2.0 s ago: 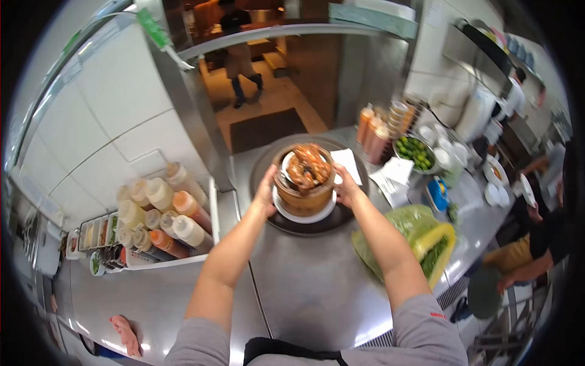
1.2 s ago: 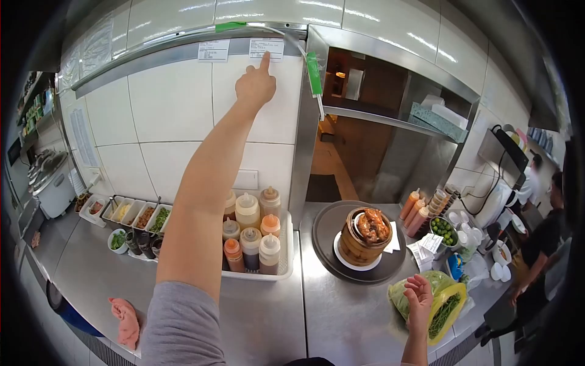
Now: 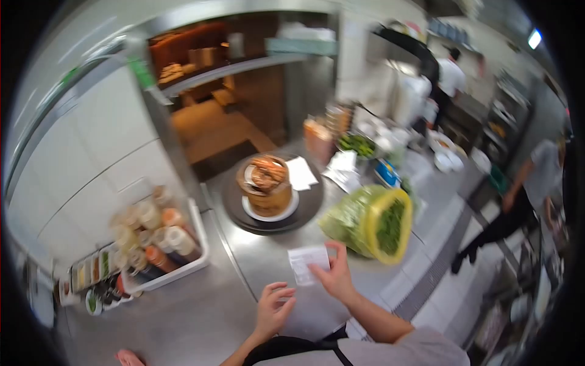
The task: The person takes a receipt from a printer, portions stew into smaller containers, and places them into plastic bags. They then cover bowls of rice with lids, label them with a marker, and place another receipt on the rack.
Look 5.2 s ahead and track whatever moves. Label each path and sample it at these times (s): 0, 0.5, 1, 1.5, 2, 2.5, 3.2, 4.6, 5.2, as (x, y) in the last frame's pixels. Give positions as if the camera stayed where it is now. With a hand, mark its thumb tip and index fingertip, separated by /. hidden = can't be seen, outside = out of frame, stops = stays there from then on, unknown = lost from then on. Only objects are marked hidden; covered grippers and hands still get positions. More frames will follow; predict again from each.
white paper receipt: (309, 264) (355, 145) (342, 167) (348, 169) (348, 169) hidden hidden hidden hidden
white paper receipt: hidden hidden hidden (413, 33) (413, 33) (405, 26) (452, 218) outside hidden
white paper receipt: hidden hidden hidden hidden hidden hidden (463, 169) (47, 129) (45, 139)
left hand: (293, 299)/(294, 290) (344, 265)/(343, 260) (366, 265)/(364, 257) (431, 232)/(430, 226) (428, 46)/(417, 35) (406, 27)/(394, 20) (456, 242)/(460, 225) outside unknown
right hand: (312, 266)/(327, 245) (359, 146)/(358, 143) (342, 166)/(344, 159) (443, 170)/(441, 167) (476, 168)/(476, 160) (485, 193)/(484, 189) (446, 167)/(439, 170) (56, 139)/(59, 137) (44, 144)/(50, 143)

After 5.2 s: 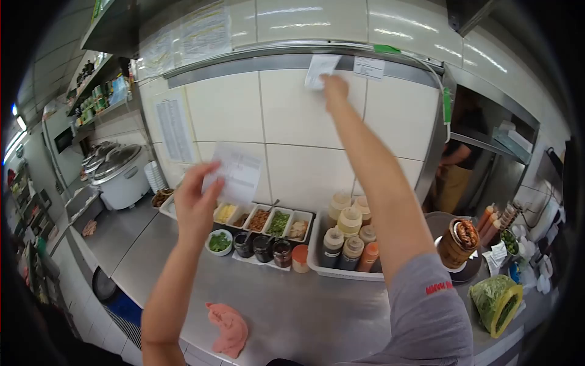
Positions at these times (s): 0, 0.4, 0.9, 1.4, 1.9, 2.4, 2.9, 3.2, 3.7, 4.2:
white paper receipt: (234, 174) (322, 75) (331, 66) hidden hidden hidden hidden hidden hidden hidden
white paper receipt: (322, 71) (371, 226) (421, 358) outside hidden hidden hidden hidden hidden hidden
left hand: (221, 183)/(219, 167) (313, 75)/(312, 70) (327, 71)/(313, 65) outside unknown
right hand: (317, 76)/(321, 81) (383, 231)/(386, 219) outside/(424, 364) outside unknown

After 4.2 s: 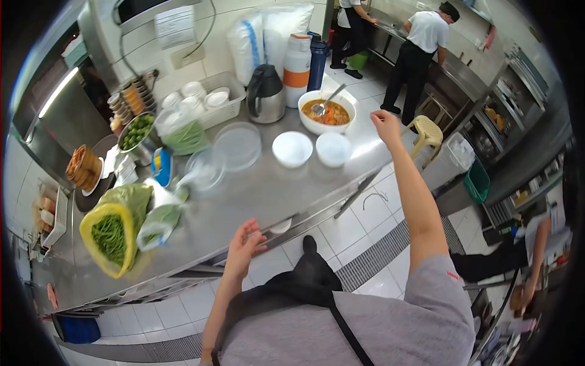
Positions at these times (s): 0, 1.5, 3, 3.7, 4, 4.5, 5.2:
small white bowl: (292, 149) (291, 136) (289, 100) (304, 91) (318, 91) (302, 95) (288, 100)
metal serving spoon: (327, 101) (300, 98) (345, 120) (358, 95) (336, 84) (353, 89) (347, 123)
left hand: (257, 233)/(254, 220) (275, 144)/(278, 145) (273, 105)/(271, 106) (291, 90)/(285, 91) (302, 90)/(302, 92) (285, 98)/(286, 98) (268, 106)/(271, 105)
right hand: (370, 115)/(374, 114) (298, 90)/(303, 93) (364, 109)/(357, 111) (379, 85)/(372, 87) (353, 79)/(349, 78) (370, 82)/(365, 85) (365, 114)/(358, 116)

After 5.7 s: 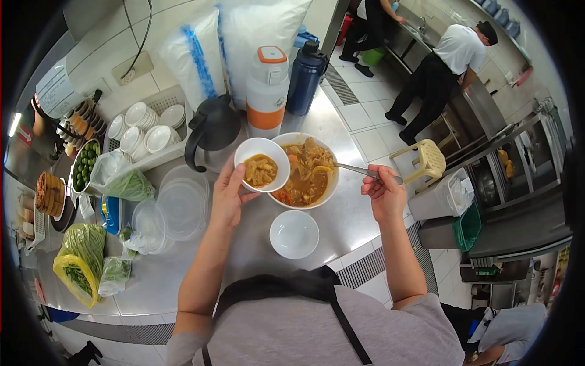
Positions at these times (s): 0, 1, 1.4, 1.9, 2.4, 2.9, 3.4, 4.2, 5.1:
small white bowl: (261, 165) (261, 165) (251, 166) (258, 166) (291, 173) (273, 177) (223, 204) (233, 201) (233, 201)
small white bowl: (294, 234) (294, 234) (294, 234) (294, 234) (294, 234) (294, 234) (294, 234) (294, 234) (275, 175)
metal serving spoon: (346, 167) (344, 171) (328, 190) (346, 179) (337, 171) (330, 166) (339, 170) (322, 194) (347, 164)
left hand: (240, 163)/(241, 152) (237, 166)/(242, 154) (224, 167)/(231, 156) (233, 165)/(237, 153) (265, 165)/(273, 155) (247, 172)/(256, 159) (205, 203)/(211, 193) (271, 237)/(266, 233) (253, 166)/(254, 161)
right hand: (383, 169)/(372, 168) (358, 177)/(355, 174) (354, 185)/(345, 187) (380, 180)/(369, 180) (375, 171)/(363, 170) (371, 165)/(359, 166) (360, 177)/(355, 175) (344, 188)/(336, 191) (384, 167)/(373, 166)

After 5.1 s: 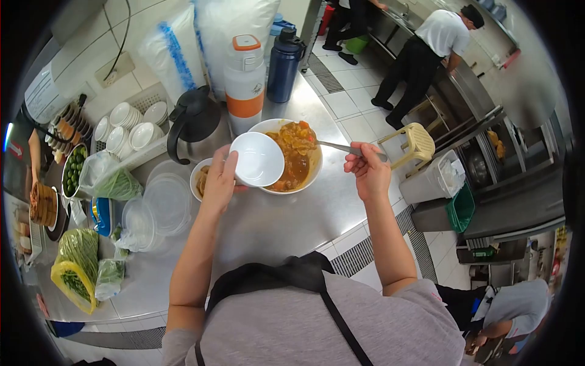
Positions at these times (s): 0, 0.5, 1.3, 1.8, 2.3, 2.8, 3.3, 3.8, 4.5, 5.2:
small white bowl: (256, 160) (267, 160) (230, 158) (230, 155) (277, 146) (262, 147) (239, 144) (233, 143) (231, 161) (229, 180)
metal serving spoon: (327, 145) (331, 151) (307, 172) (320, 166) (321, 149) (338, 136) (313, 175) (319, 167) (313, 152) (322, 161)
left hand: (233, 153)/(235, 148) (240, 150)/(248, 148) (199, 156)/(211, 154) (201, 151)/(210, 146) (252, 136)/(259, 136) (232, 138)/(243, 139) (209, 139)/(221, 140) (204, 139)/(216, 140) unknown
right hand: (366, 145)/(354, 145) (364, 163)/(352, 160) (327, 168)/(319, 170) (349, 165)/(340, 165) (357, 146)/(345, 148) (375, 142)/(364, 139) (330, 170)/(324, 174) (349, 165)/(339, 166) (340, 171)/(334, 163) (339, 155)/(334, 158)

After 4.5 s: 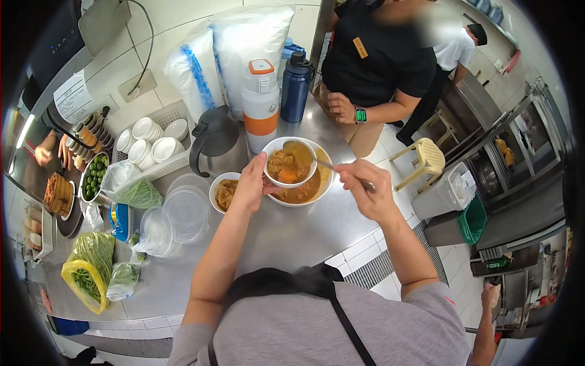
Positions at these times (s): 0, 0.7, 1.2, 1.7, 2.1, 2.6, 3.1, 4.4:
small white bowl: (249, 172) (247, 189) (234, 252) (265, 236) (268, 230) (259, 201) (275, 179) (216, 259)
metal serving spoon: (322, 163) (332, 174) (318, 184) (339, 164) (315, 184) (326, 170) (315, 171) (331, 157)
right hand: (346, 179)/(340, 172) (347, 168)/(342, 171) (320, 189)/(315, 194) (354, 144)/(354, 150) (340, 173)/(331, 180) (368, 166)/(355, 170) (360, 166)/(350, 169) (299, 204)/(307, 189)

